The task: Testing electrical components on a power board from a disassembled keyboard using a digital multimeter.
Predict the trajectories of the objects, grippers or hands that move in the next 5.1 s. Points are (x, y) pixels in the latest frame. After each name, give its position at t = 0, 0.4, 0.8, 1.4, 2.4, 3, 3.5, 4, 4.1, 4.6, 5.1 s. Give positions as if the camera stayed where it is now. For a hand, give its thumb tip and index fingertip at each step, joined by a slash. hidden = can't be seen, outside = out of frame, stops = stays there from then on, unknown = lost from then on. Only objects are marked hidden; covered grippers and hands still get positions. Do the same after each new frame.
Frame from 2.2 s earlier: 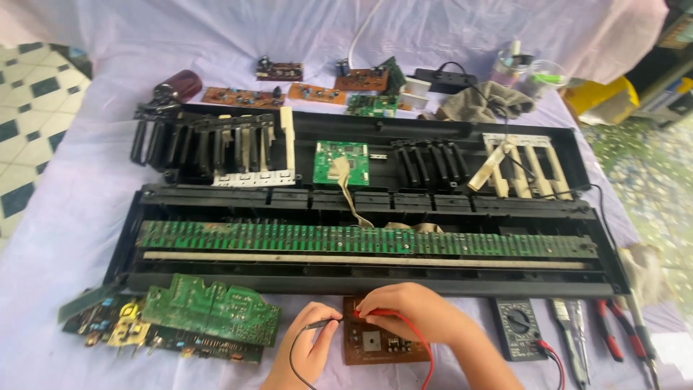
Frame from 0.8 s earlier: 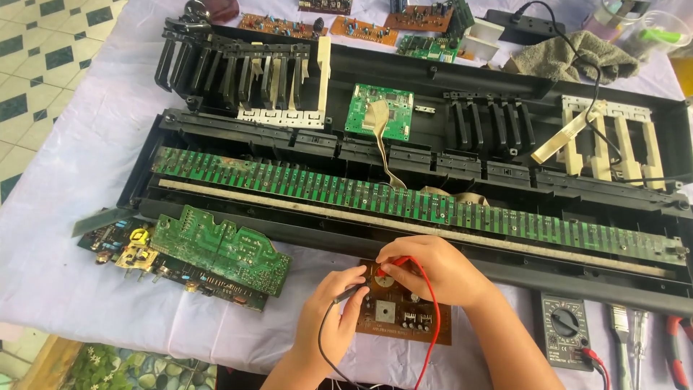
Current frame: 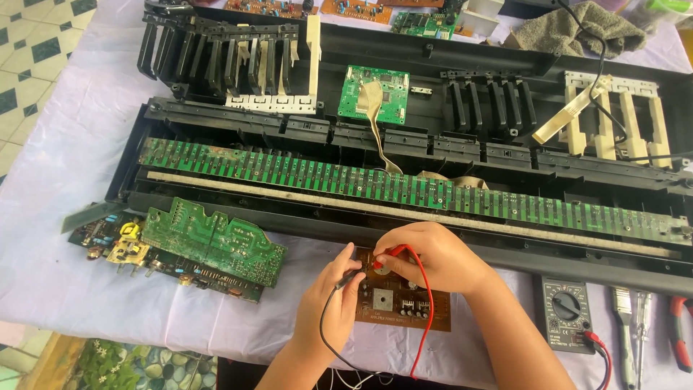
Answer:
red multimeter probe: (390, 255) (390, 256) (415, 249) (407, 251) (411, 253) (410, 257) (423, 256) (426, 276) (424, 277) (425, 282) (421, 286)
black multimeter probe: (348, 278) (351, 279) (364, 297) (366, 292) (366, 295) (370, 296) (358, 303) (384, 334) (383, 330) (383, 315) (384, 313)
left hand: (358, 278)/(350, 247) (361, 280)/(357, 251) (377, 295)/(384, 279) (376, 292)/(386, 281) (378, 292)/(387, 282) (382, 294)/(391, 284) (377, 302)/(380, 295) (399, 324)/(401, 313) (401, 323)/(400, 313) (395, 316)/(399, 304) (392, 313)/(395, 303)
right hand: (380, 261)/(377, 257) (380, 261)/(378, 259) (400, 252)/(405, 257) (394, 259)/(397, 261) (401, 256)/(392, 256) (398, 261)/(391, 256) (415, 256)/(413, 230) (413, 285)/(405, 275) (410, 286)/(401, 278) (417, 283)/(402, 291) (413, 290)/(397, 298)

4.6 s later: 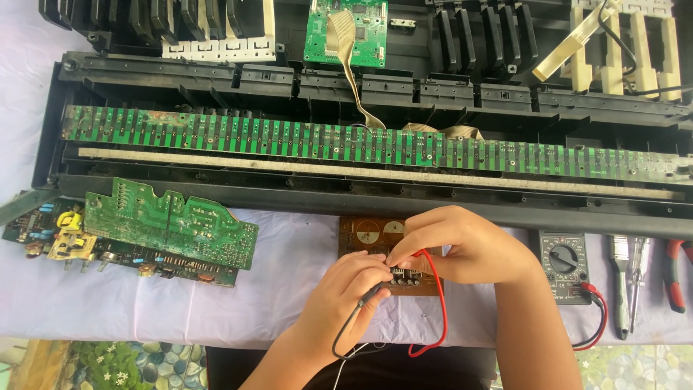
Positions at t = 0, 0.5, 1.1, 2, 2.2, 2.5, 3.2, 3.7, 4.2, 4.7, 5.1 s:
black multimeter probe: (371, 291) (372, 289) (372, 290) (372, 294) (372, 293) (373, 293) (372, 293) (372, 295) (372, 295) (372, 293) (371, 322)
left hand: (384, 291)/(388, 277) (381, 289)/(384, 277) (383, 291)/(385, 278) (383, 294)/(384, 282) (383, 294)/(384, 282) (383, 293)/(384, 282) (382, 294)/(383, 282) (383, 295)/(384, 283) (382, 295)/(383, 284) (382, 293)/(383, 282) (392, 319)/(387, 311)
right hand: (407, 255)/(391, 266) (402, 262)/(385, 274) (401, 261)/(386, 273) (395, 265)/(382, 270) (393, 266)/(382, 270) (394, 265)/(382, 271) (393, 267)/(381, 271) (393, 267)/(383, 272) (392, 267)/(381, 271) (392, 264)/(378, 265) (413, 263)/(403, 263)

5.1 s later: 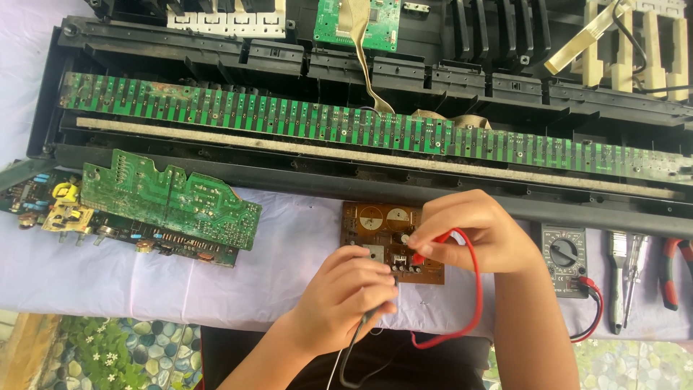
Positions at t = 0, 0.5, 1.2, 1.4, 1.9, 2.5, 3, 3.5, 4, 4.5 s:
red multimeter probe: (433, 245) (421, 251) (432, 261) (437, 271) (432, 271) (435, 239) (422, 238) (454, 237) (428, 215) (425, 209)
black multimeter probe: (375, 305) (380, 293) (384, 298) (383, 300) (383, 301) (370, 292) (374, 275) (358, 274) (375, 271) (379, 281)
left hand: (395, 303)/(391, 295) (393, 283)/(395, 281) (388, 280)/(396, 286) (389, 280)/(396, 287) (383, 279)/(396, 285) (382, 282)/(385, 277) (384, 273)/(386, 264) (369, 267)/(374, 262) (386, 266)/(388, 260) (388, 269)/(390, 266)
right hand: (421, 247)/(411, 247) (422, 257)/(400, 270) (415, 274)/(400, 283) (422, 286)/(407, 299) (419, 285)/(404, 297) (418, 245)/(404, 254) (416, 247)/(395, 256) (439, 238)/(433, 251) (415, 209)/(396, 210) (406, 210)/(390, 203)

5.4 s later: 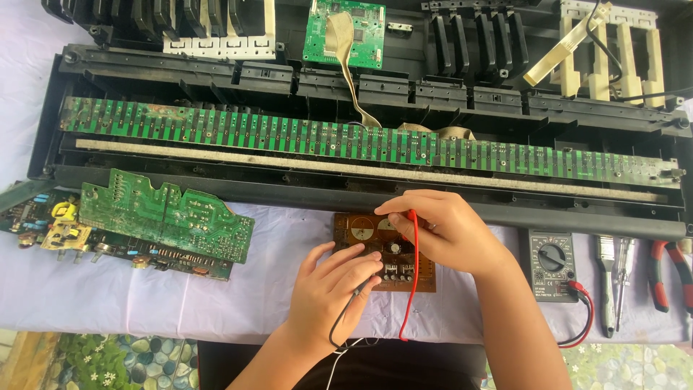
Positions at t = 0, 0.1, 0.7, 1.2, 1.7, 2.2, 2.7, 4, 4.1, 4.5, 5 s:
red multimeter probe: (410, 217) (410, 217) (410, 216) (411, 217) (412, 217) (412, 217) (371, 389) (488, 361) (496, 360) (399, 278) (392, 276)
black multimeter probe: (364, 283) (360, 280) (359, 277) (359, 278) (359, 278) (358, 275) (308, 248) (316, 270) (320, 269) (311, 272) (314, 263)
left hand: (372, 275)/(377, 268) (370, 272)/(374, 264) (367, 271)/(372, 260) (368, 271)/(373, 261) (368, 272)/(372, 263) (368, 272)/(371, 262) (303, 246)/(326, 245) (317, 271)/(336, 267) (320, 271)/(338, 267) (311, 273)/(327, 270) (316, 259)/(332, 261)
right hand: (396, 218)/(378, 213) (395, 218)/(379, 212) (395, 217)/(379, 214) (393, 219)/(378, 214) (395, 218)/(379, 213) (396, 218)/(379, 212) (369, 344)/(366, 335) unknown

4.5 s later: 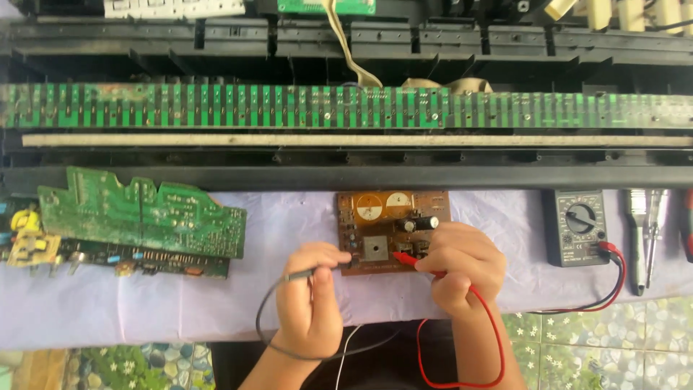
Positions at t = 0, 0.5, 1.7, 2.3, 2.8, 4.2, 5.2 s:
red multimeter probe: (422, 266) (412, 262) (433, 288) (434, 284) (445, 274) (460, 276) (462, 268)
black multimeter probe: (319, 270) (321, 257) (384, 310) (382, 298) (382, 291) (395, 304) (410, 304)
left hand: (320, 272)/(337, 263) (324, 253)/(341, 251) (401, 302)/(406, 290) (398, 294)/(397, 282) (395, 290)/(398, 279) (409, 296)/(412, 287) (412, 296)/(417, 298)
right hand: (456, 272)/(426, 276) (434, 251)/(418, 266) (449, 292)/(442, 297) (441, 275)/(443, 290) (463, 255)/(455, 282) (480, 252)/(468, 281) (481, 240)/(465, 273)

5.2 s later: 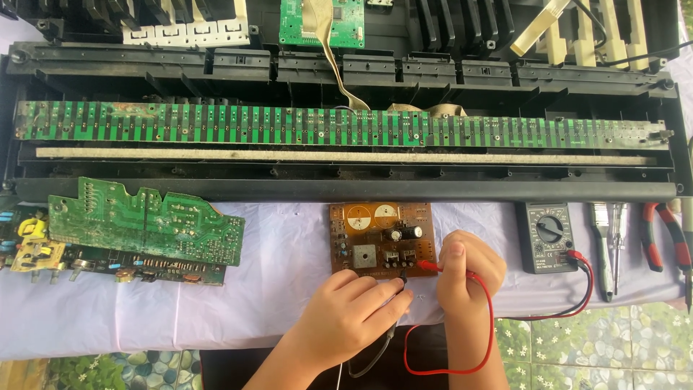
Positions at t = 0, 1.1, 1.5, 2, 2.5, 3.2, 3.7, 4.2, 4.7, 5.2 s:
red multimeter probe: (444, 270) (443, 268) (442, 267) (441, 268) (442, 271) (431, 274) (427, 273) stops
black multimeter probe: (397, 303) (398, 302) (397, 302) (396, 302) (397, 301) (369, 296) stops
left hand: (399, 296)/(403, 298) (402, 297)/(404, 299) (402, 297)/(404, 299) (402, 296)/(404, 297) (403, 303)/(402, 302) (378, 289)/(379, 281) stops
right hand: (460, 243)/(447, 276) (459, 243)/(448, 275) (458, 242)/(447, 274) (457, 241)/(447, 274) (463, 249)/(450, 278) (454, 259)/(438, 278) (441, 255)/(431, 276) (436, 256)/(428, 276) stops

